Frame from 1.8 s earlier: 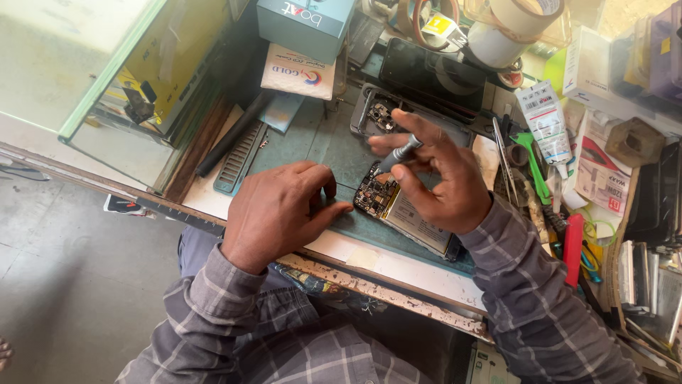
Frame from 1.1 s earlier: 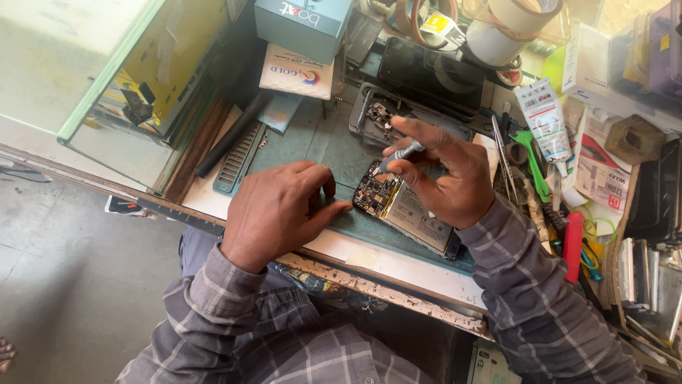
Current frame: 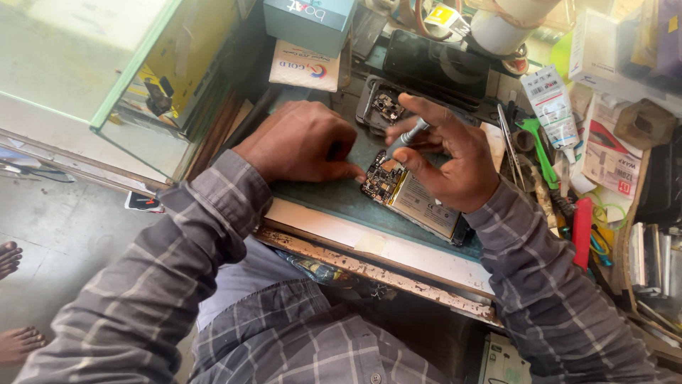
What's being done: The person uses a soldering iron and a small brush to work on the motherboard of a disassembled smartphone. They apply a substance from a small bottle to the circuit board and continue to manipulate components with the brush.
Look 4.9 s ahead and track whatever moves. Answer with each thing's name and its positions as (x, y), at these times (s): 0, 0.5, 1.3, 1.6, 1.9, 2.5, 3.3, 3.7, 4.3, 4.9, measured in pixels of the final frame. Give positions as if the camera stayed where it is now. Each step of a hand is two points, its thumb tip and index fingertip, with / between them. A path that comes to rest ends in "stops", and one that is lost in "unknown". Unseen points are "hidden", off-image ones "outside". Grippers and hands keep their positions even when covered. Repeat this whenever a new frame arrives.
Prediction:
silver precision screwdriver: (404, 140) (404, 143) (404, 144) (407, 140) (404, 142) (404, 142) (402, 143) (403, 143) (405, 150) (397, 162)
left hand: (356, 174)/(328, 159) (366, 154)/(337, 152) (369, 149)/(351, 147) (371, 151)/(354, 144) (367, 151)/(349, 144) (373, 144)/(348, 141) (368, 146)/(349, 141) stops
right hand: (398, 157)/(406, 97) (397, 157)/(404, 103) (395, 157)/(400, 101) (397, 159)/(401, 103) (405, 154)/(403, 101) (396, 159)/(404, 104) (400, 159)/(403, 104) (393, 162)/(402, 103) (396, 165)/(399, 112) (385, 186)/(385, 131)

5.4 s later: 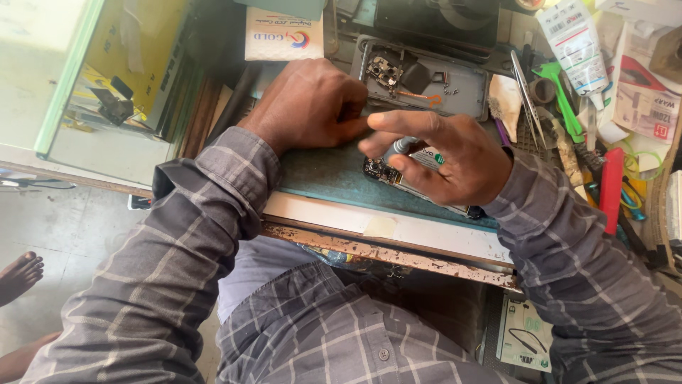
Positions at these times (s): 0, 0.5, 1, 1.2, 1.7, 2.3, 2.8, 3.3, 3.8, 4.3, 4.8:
silver precision screwdriver: (400, 149) (405, 142) (407, 135) (405, 131) (405, 136) (405, 136) (407, 135) (404, 135) (407, 117) (395, 120) (393, 122)
right hand: (391, 166)/(379, 118) (398, 155)/(387, 106) (390, 159)/(387, 97) (402, 147)/(389, 88) (396, 150)/(387, 96) (402, 149)/(390, 89) (395, 156)/(387, 94) (397, 146)/(386, 93) (397, 137)/(404, 56) (387, 139)/(389, 76) (385, 142)/(389, 82)

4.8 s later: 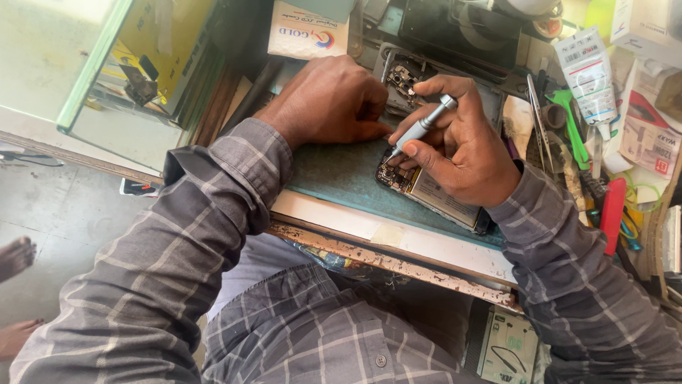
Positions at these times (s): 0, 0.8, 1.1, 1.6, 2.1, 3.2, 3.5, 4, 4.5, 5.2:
right hand: (409, 147)/(421, 88) (409, 154)/(419, 98) (413, 152)/(424, 100) (413, 156)/(422, 105) (412, 156)/(424, 107) stops

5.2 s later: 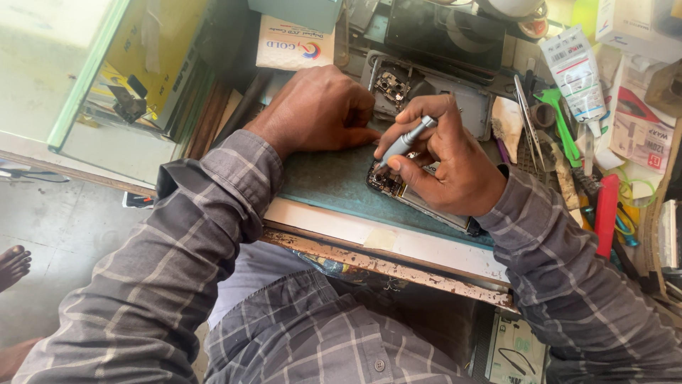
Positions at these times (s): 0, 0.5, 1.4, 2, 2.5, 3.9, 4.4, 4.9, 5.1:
silver precision screwdriver: (405, 143) (404, 143) (431, 106) (431, 104) (430, 105) (426, 107) stops
right hand: (397, 163)/(406, 118) (397, 163)/(406, 119) (416, 120)/(437, 71) (417, 119)/(437, 72) (415, 118)/(438, 72) (410, 120)/(433, 77) (408, 126)/(427, 85) (409, 128)/(428, 85) (410, 124)/(432, 80)

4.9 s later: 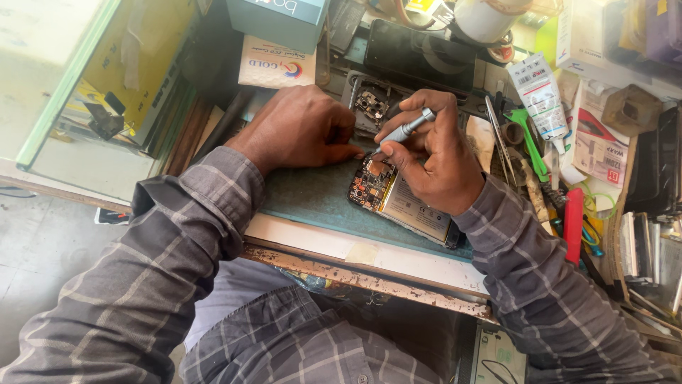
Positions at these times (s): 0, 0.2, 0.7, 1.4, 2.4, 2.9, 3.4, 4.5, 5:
silver precision screwdriver: (403, 132) (406, 132) (403, 135) (399, 139) (399, 145) (399, 144) (401, 141) (428, 120) (435, 114)
left hand: (355, 154)/(332, 144) (355, 155)/(331, 143) (355, 155)/(332, 143) (354, 155)/(331, 145) (356, 156)/(329, 146) (355, 156)/(330, 145) (356, 156)/(331, 145) (355, 165)/(333, 153) (357, 170)/(352, 160)
right hand: (389, 147)/(406, 108) (390, 144)/(410, 104) (390, 149)/(406, 108) (387, 153)/(402, 110) (383, 161)/(402, 117) (386, 158)/(401, 117) (386, 155)/(404, 114) (410, 127)/(435, 82) (418, 121)/(450, 59)

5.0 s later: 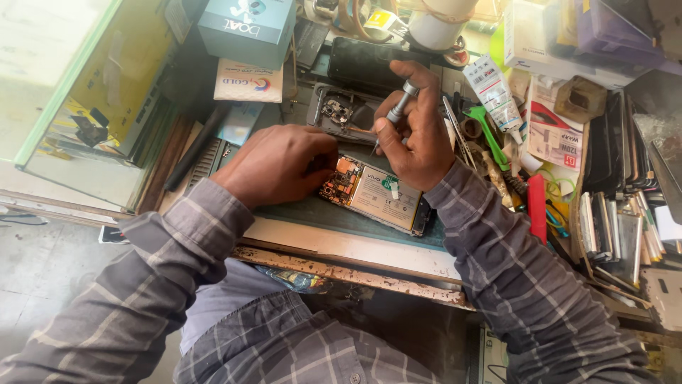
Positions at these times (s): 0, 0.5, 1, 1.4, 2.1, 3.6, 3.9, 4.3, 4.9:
silver precision screwdriver: (395, 113) (395, 111) (392, 114) (390, 114) (386, 116) (376, 179) stops
tiny black phone component: hidden hidden hidden hidden (320, 169) (336, 172) stops
right hand: (381, 121)/(400, 63) (382, 119)/(404, 60) (378, 120)/(398, 64) (378, 120)/(397, 63) (373, 121)/(389, 68) (351, 180)/(348, 167) (346, 176)/(350, 161) (348, 180)/(348, 165) (346, 184)/(346, 168)

